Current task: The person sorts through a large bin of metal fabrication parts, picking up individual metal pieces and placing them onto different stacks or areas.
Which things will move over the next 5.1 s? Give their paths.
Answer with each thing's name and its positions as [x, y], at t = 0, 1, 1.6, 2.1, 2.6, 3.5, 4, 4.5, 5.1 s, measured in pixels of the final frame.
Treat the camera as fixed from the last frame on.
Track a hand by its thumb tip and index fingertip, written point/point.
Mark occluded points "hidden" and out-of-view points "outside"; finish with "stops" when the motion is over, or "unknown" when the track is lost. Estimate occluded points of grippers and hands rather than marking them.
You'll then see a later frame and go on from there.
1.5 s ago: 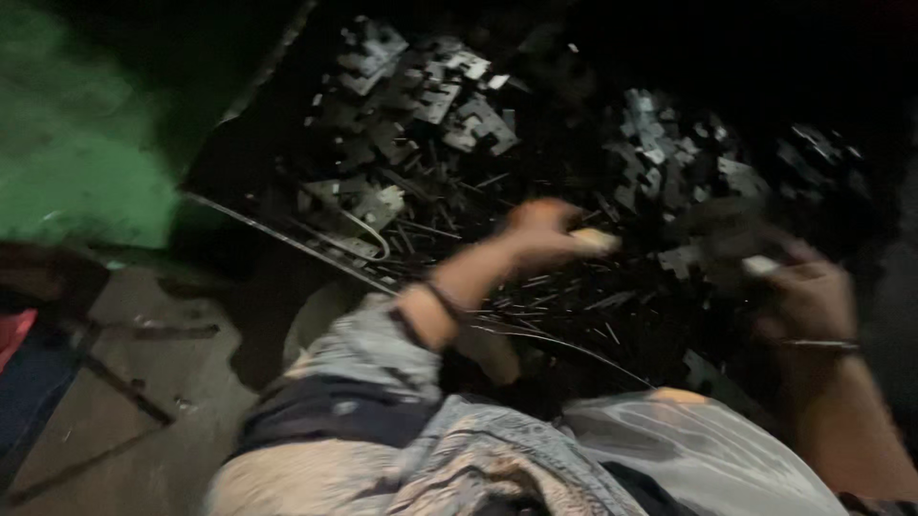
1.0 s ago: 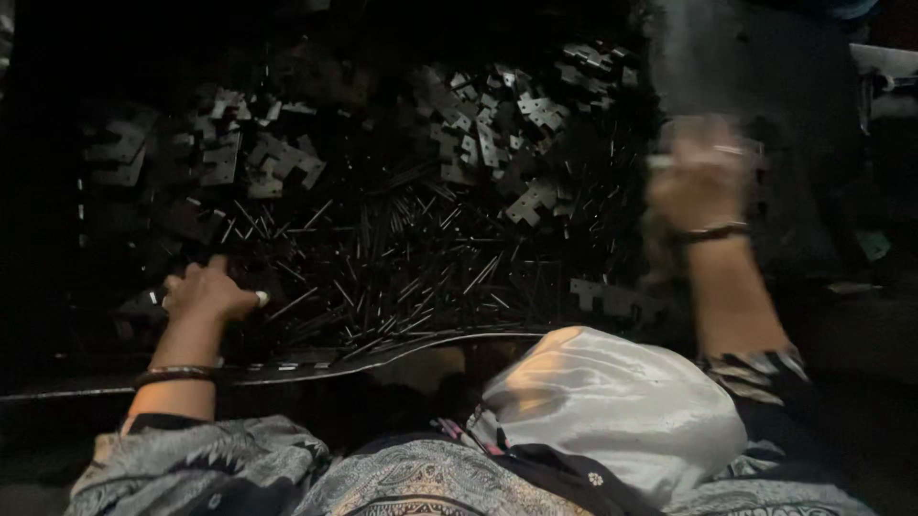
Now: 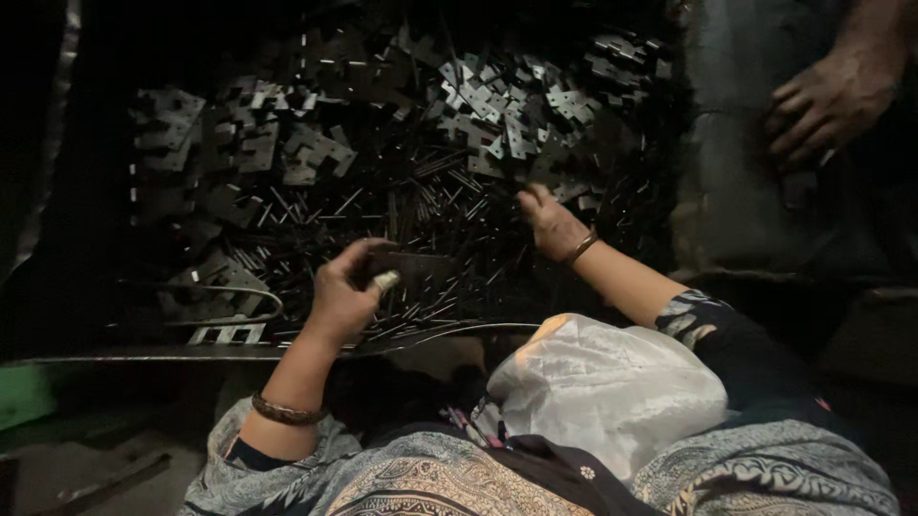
U-shaped metal raking tool: [229, 301] [229, 301] [269, 311] [326, 268] [393, 217] [342, 144] [360, 185] [378, 225] [403, 202]
dark metal hinge leaf: [412, 269] [568, 202] [675, 148] hidden hidden hidden hidden hidden hidden
dark metal hinge leaf: [528, 189] [583, 208] [679, 160] hidden hidden hidden hidden hidden hidden
left hand: [393, 281]/[391, 255] [463, 237]/[463, 222] [261, 332]/[257, 281] [311, 276]/[325, 256] [495, 328]/[519, 304] [185, 252]/[158, 242] [190, 264]/[178, 243] [169, 259]/[153, 241] [184, 263]/[167, 251]
right hand: [535, 210]/[531, 185] [592, 204]/[587, 179] [664, 186]/[670, 149] [509, 234]/[492, 221] [490, 239]/[460, 241] [444, 172]/[413, 108] [330, 150]/[339, 131] [484, 229]/[452, 197] [500, 197]/[452, 140]

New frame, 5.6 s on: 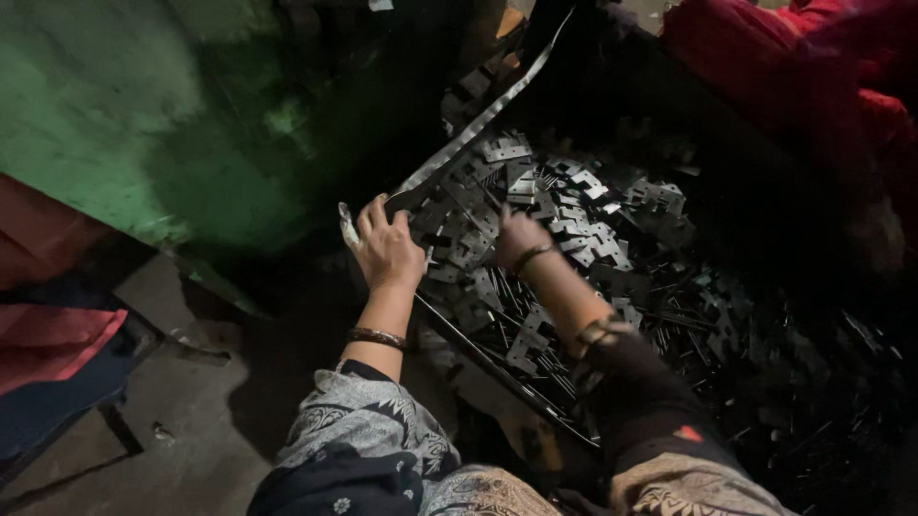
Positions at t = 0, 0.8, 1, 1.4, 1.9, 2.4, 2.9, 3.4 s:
U-shaped metal raking tool: [480, 204] [699, 270] [637, 261] [483, 234] [477, 225] [535, 192] [556, 256] [511, 262]
left hand: [407, 242]/[404, 220] [399, 230]/[402, 212] [395, 229]/[402, 210] [404, 237]/[412, 210] [406, 237]/[413, 205] [402, 242]/[407, 208] [374, 227]/[379, 197] [364, 226]/[370, 200]
right hand: [505, 247]/[508, 209] [744, 384]/[752, 316] [648, 325]/[671, 266] [492, 277]/[502, 244] [513, 253]/[484, 225] [581, 251]/[591, 198] [613, 311]/[612, 289] [564, 322]/[565, 261]

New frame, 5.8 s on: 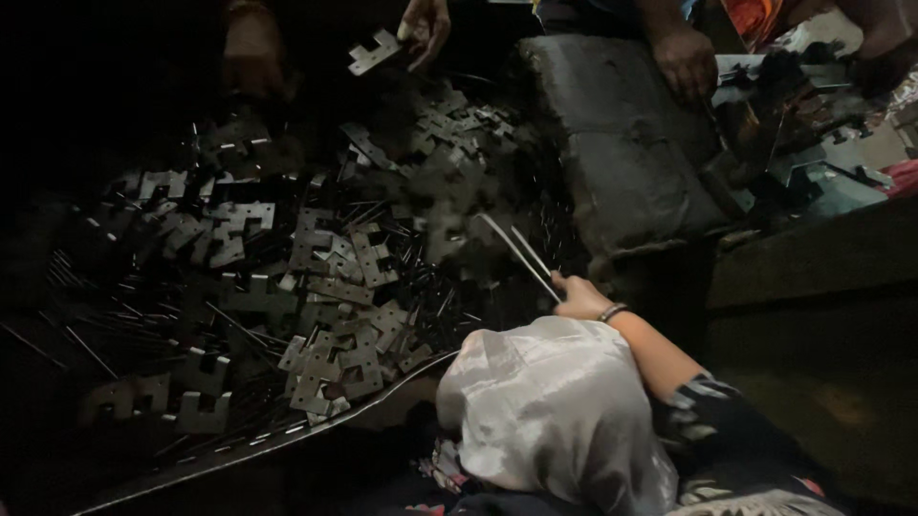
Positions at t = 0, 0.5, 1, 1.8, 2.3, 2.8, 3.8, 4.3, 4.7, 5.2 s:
U-shaped metal raking tool: [524, 258] [508, 208] [310, 238] [62, 366] stops
notched metal hinge leaf: hidden hidden [304, 351] [298, 323] [353, 323] [279, 331] [592, 157] [622, 188] hidden hidden
dark metal hinge leaf: hidden hidden hidden [389, 230] [386, 232] [455, 215] [599, 159] [627, 187] hidden hidden
notched metal hinge leaf: hidden hidden hidden hidden hidden hidden [286, 279] [299, 270] [303, 291] [325, 289]
dark metal hinge leaf: hidden hidden hidden hidden hidden hidden hidden [380, 189] [402, 216] [441, 212]
right hand: [557, 304]/[552, 268] [536, 264]/[545, 229] [387, 260]/[381, 214] [379, 265]/[389, 213] [394, 247]/[389, 220] [465, 214]/[441, 199] [595, 182]/[603, 130] [397, 222]/[375, 182] [416, 228]/[406, 209] [467, 199]/[463, 185]

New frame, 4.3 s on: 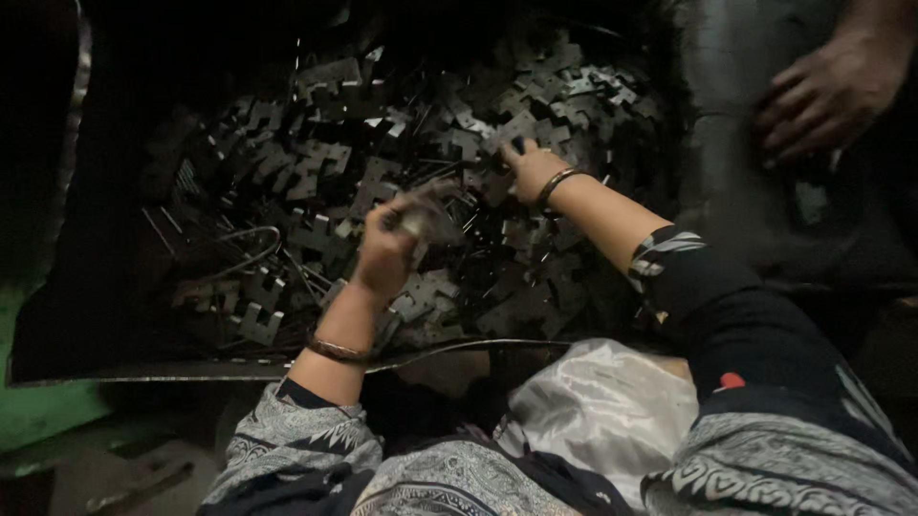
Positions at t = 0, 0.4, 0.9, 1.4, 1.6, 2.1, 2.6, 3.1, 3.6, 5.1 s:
notched metal hinge leaf: [427, 215] [421, 234] [440, 237] [353, 213] [389, 265] [510, 223] [778, 155] [774, 175] [774, 175] hidden
dark metal hinge leaf: [514, 148] [532, 179] [579, 183] [573, 195] [507, 210] [524, 243] [793, 157] [789, 175] [789, 175] hidden
notched metal hinge leaf: hidden hidden hidden hidden hidden hidden [362, 297] [378, 220] [445, 220] hidden
dark metal hinge leaf: hidden hidden hidden hidden hidden hidden hidden [517, 184] [543, 196] hidden
left hand: [431, 230]/[433, 214] [430, 229]/[429, 228] [451, 233]/[451, 228] [392, 216]/[400, 212] [400, 235]/[414, 221] [467, 291]/[442, 268] [368, 322]/[361, 300] [388, 240]/[387, 205] [456, 236]/[447, 221] [361, 232]/[338, 233]
right hand: [517, 184]/[504, 139] [536, 194]/[530, 173] [600, 174]/[600, 157] [589, 185]/[582, 167] [535, 217]/[523, 176] [569, 225]/[548, 197] [759, 173]/[776, 128] [536, 214]/[515, 171] [552, 203]/[546, 187] [682, 163]/[685, 124]

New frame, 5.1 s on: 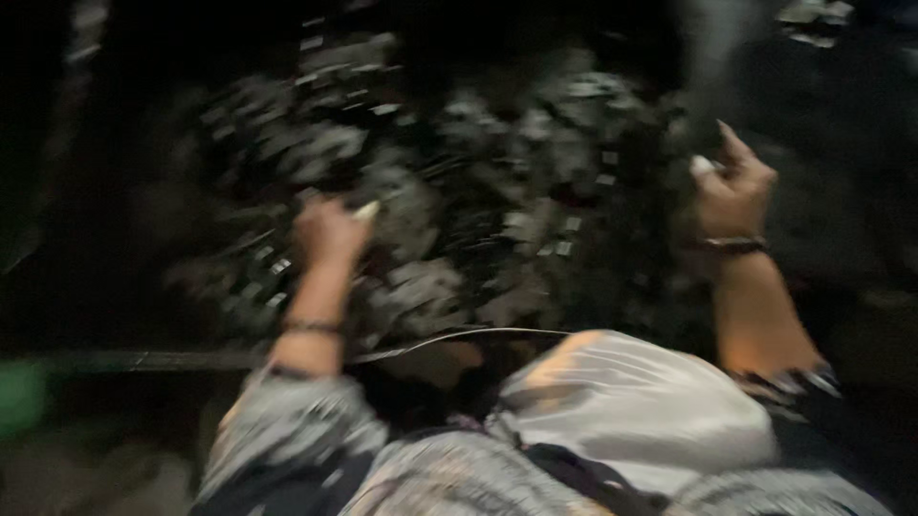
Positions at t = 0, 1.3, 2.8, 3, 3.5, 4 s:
notched metal hinge leaf: hidden [479, 211] [450, 284] [455, 299] [429, 318] [450, 286]
dark metal hinge leaf: hidden hidden [539, 222] [535, 221] [542, 214] [460, 282]
left hand: [362, 214]/[338, 213] [475, 216]/[477, 211] [431, 280]/[445, 270] [441, 301]/[455, 300] [420, 308]/[438, 301] [454, 253]/[483, 251]
right hand: [691, 163]/[697, 125] [545, 197]/[559, 166] [552, 237]/[544, 198] [559, 231]/[550, 195] [569, 221]/[563, 194] [489, 299]/[461, 294]

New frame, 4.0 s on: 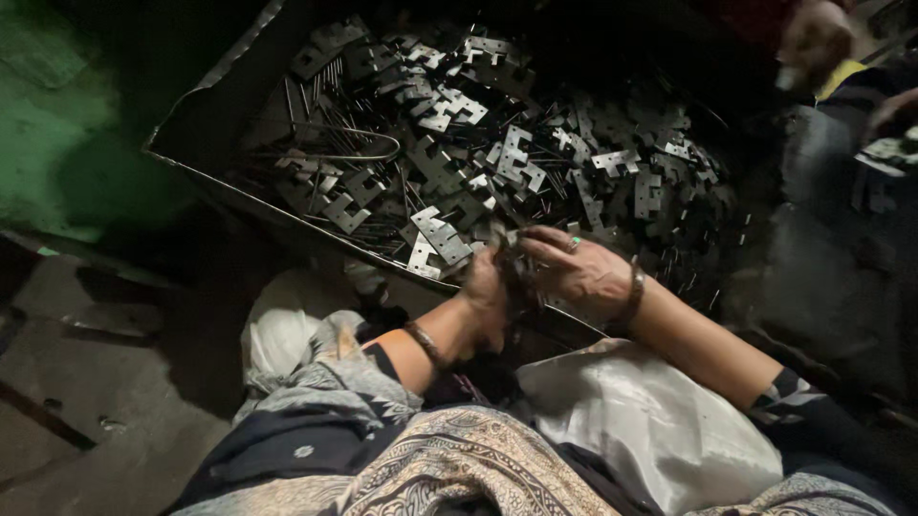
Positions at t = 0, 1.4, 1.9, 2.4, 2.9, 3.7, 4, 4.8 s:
notched metal hinge leaf: [511, 261] [843, 284] hidden hidden hidden hidden hidden hidden
dark metal hinge leaf: [522, 261] [853, 290] hidden hidden hidden hidden hidden hidden
shiny metal hinge leaf: hidden hidden [430, 181] [443, 185] [575, 213] [856, 265] stops
dark metal hinge leaf: hidden hidden [598, 253] [643, 202] [585, 222] [865, 272] stops
notched metal hinge leaf: hidden hidden hidden hidden hidden [496, 196] [505, 133] [522, 215]
dark metal hinge leaf: hidden hidden hidden hidden hidden hidden [562, 237] [654, 218]
left hand: [513, 238]/[540, 246] [468, 179]/[473, 163] [412, 197]/[418, 187] [435, 189]/[443, 176] [541, 251]/[536, 224] [499, 203]/[503, 193] [493, 183]/[485, 184] [517, 226]/[525, 205]
right hand: [540, 287]/[518, 273] [618, 254]/[622, 221] [602, 270]/[592, 253] [627, 236]/[643, 204] [597, 240]/[596, 208] [582, 242]/[560, 213] [570, 264]/[553, 235] [654, 224]/[652, 206]

